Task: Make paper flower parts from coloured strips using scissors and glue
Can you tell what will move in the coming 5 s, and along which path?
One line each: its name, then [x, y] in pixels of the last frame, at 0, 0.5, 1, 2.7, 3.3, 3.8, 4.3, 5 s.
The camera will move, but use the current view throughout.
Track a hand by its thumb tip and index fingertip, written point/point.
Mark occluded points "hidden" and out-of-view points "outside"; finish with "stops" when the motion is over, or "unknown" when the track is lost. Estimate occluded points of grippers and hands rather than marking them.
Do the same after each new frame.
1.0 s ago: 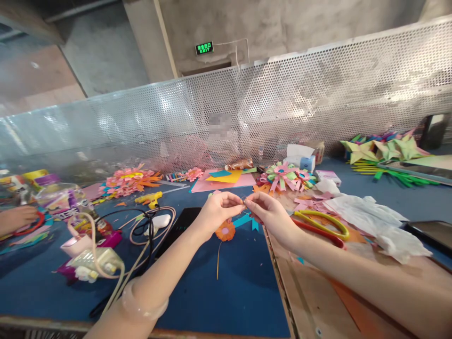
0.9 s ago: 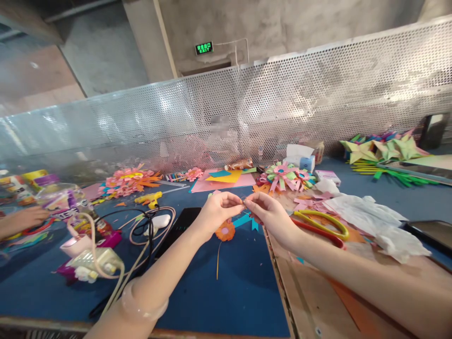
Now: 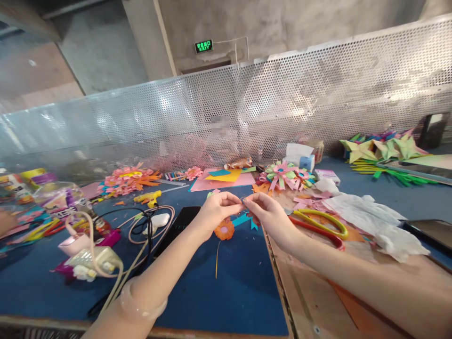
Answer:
thin yellow paper strip: [243, 202] [242, 201] [241, 199] [142, 161] [180, 171] [197, 177] stops
yellow hot glue gun: [148, 198] [148, 198] [148, 198] hidden [240, 180] [254, 189] [251, 192] [255, 192]
left hand: [244, 207]/[241, 205] [241, 205]/[237, 199] [241, 204]/[236, 198] [149, 165]/[146, 157] [181, 175]/[183, 170] [197, 180]/[200, 174] [199, 182]/[202, 174] [200, 182]/[204, 176]
right hand: [245, 199]/[247, 206] [245, 200]/[244, 207] [244, 208]/[244, 215] unknown

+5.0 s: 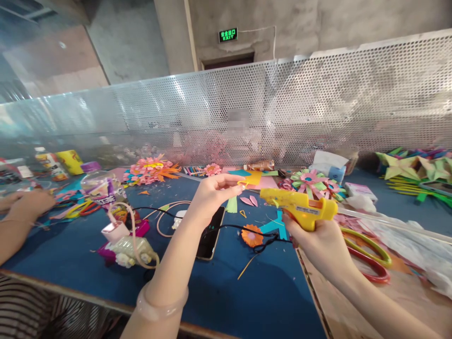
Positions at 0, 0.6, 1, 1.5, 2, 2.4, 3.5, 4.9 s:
thin yellow paper strip: [242, 184] [242, 185] [262, 196] [275, 206] [278, 206] [277, 205] [263, 195] [249, 181]
yellow hot glue gun: [301, 205] [304, 205] [308, 197] [307, 198] [308, 199] [308, 198] [309, 199] [298, 206]
left hand: [243, 187]/[246, 181] [244, 187]/[245, 182] [262, 200]/[265, 192] [276, 210]/[270, 192] [277, 208]/[270, 193] [277, 207]/[269, 191] [263, 198]/[253, 182] [250, 184]/[235, 169]
right hand: [283, 217]/[291, 230] [285, 215]/[295, 233] [283, 205]/[284, 209] [282, 207]/[285, 216] [281, 206]/[286, 218] [281, 206]/[286, 217] [284, 208]/[281, 208] [279, 214]/[285, 223]

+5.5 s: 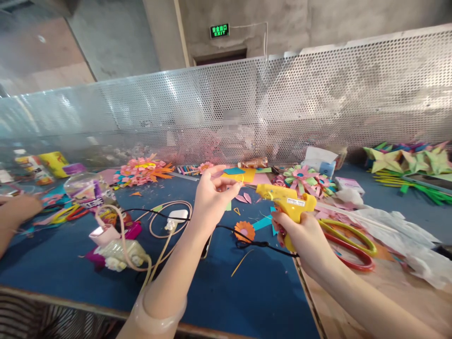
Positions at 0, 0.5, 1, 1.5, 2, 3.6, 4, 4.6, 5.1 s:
thin yellow paper strip: [240, 178] [239, 178] [240, 178] [240, 178] [238, 178] [204, 160] [206, 161] [232, 178] [290, 229]
yellow hot glue gun: [289, 202] [289, 202] [289, 202] [289, 202] [290, 203] [217, 163] [165, 188] stops
left hand: [241, 182]/[227, 167] [241, 183]/[228, 168] [242, 183]/[228, 168] [241, 182]/[228, 168] [240, 182]/[226, 168] [209, 164]/[194, 156] [207, 165]/[196, 159] [235, 181]/[225, 174] [291, 229]/[277, 215]
right hand: [273, 213]/[276, 218] [272, 213]/[277, 219] [273, 214]/[277, 219] [272, 214]/[276, 222] [273, 213]/[279, 227] [214, 149]/[213, 153] [160, 201]/[164, 199] unknown

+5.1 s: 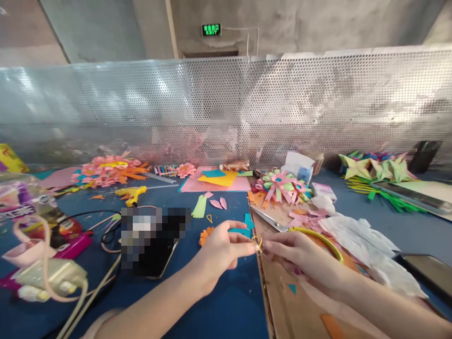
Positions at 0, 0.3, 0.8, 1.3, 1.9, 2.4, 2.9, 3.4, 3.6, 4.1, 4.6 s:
thin yellow paper strip: [258, 245] [268, 251] [272, 259] [273, 270] stops
left hand: [257, 245]/[246, 227] [270, 251]/[257, 235] [273, 259]/[262, 242] [270, 267]/[259, 249] [271, 267]/[260, 250] [272, 267]/[260, 248] [269, 273]/[260, 249] [271, 269]/[260, 251] [272, 268]/[260, 251] [268, 270]/[260, 253] [272, 267]/[260, 251]
right hand: [263, 240]/[268, 257] [269, 250]/[270, 258] [273, 257]/[280, 269] [277, 272]/[282, 287] [277, 270]/[280, 288] [277, 269]/[279, 286] [277, 271]/[278, 287] [276, 269]/[277, 286] [276, 270]/[275, 286] [278, 272]/[277, 288] [277, 272]/[274, 281]

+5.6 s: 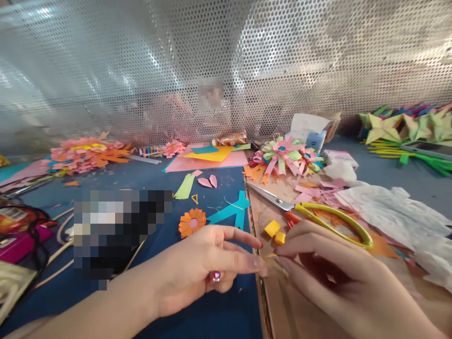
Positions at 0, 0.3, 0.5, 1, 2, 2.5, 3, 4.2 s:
left hand: [266, 263]/[260, 247] [278, 265]/[263, 256] [273, 264]/[263, 267] [271, 261]/[261, 269] [271, 264]/[260, 270] [269, 262]/[260, 267] [273, 266]/[264, 273] [270, 262]/[261, 270]
right hand: [282, 260]/[275, 262] [277, 256]/[274, 266] [276, 257]/[275, 267] [274, 262]/[277, 275] [278, 264]/[277, 279] [279, 266]/[283, 284] [278, 268]/[283, 287] [275, 263]/[269, 274]

